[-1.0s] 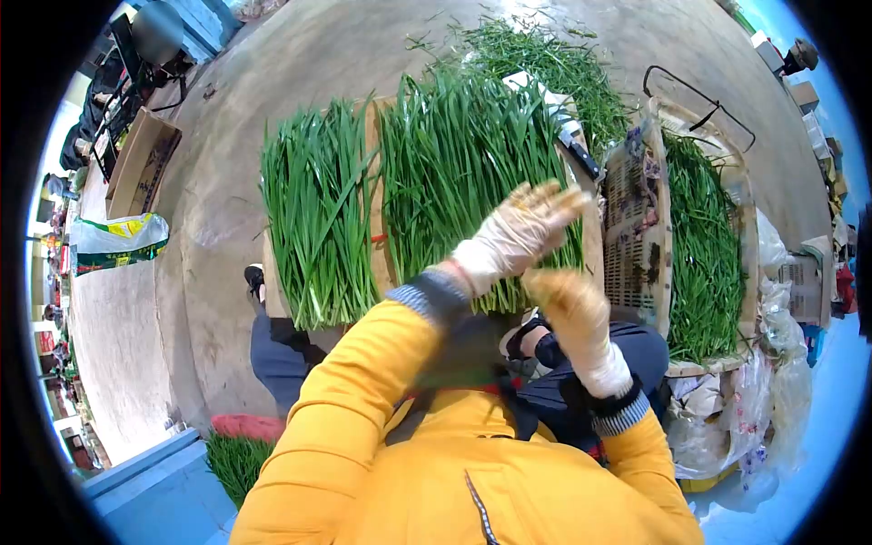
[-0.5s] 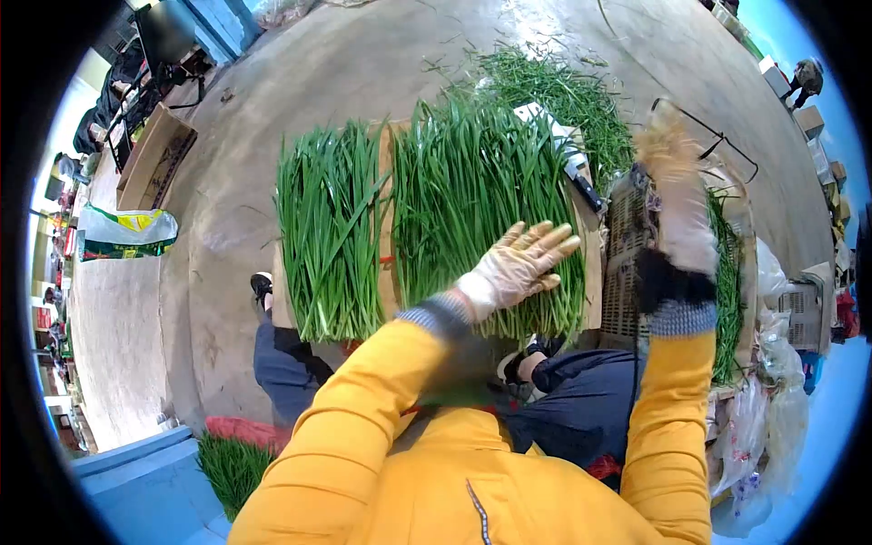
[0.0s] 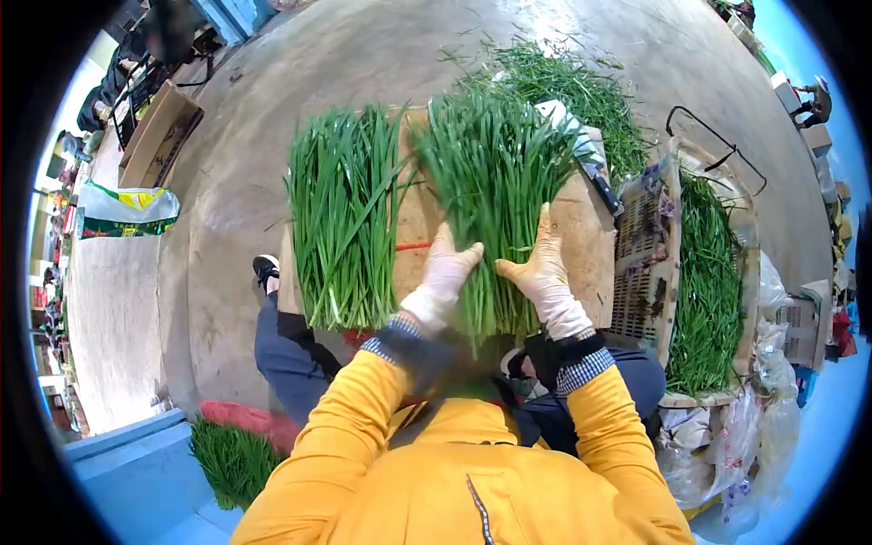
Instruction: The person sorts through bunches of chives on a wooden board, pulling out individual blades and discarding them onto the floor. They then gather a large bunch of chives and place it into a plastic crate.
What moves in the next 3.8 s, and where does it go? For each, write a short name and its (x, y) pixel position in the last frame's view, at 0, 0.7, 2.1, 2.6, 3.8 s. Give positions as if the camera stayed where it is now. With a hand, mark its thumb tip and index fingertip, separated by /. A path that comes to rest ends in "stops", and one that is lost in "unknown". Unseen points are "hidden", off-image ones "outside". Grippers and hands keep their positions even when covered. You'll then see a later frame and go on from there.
left hand: (474, 237)/(446, 210) (439, 242)/(406, 217) (496, 240)/(524, 213) (497, 216)/(526, 189) (506, 215)/(495, 215)
right hand: (506, 257)/(557, 204) (550, 268)/(561, 231) (506, 334)/(506, 334) (591, 248)/(585, 225) (505, 232)/(519, 214)

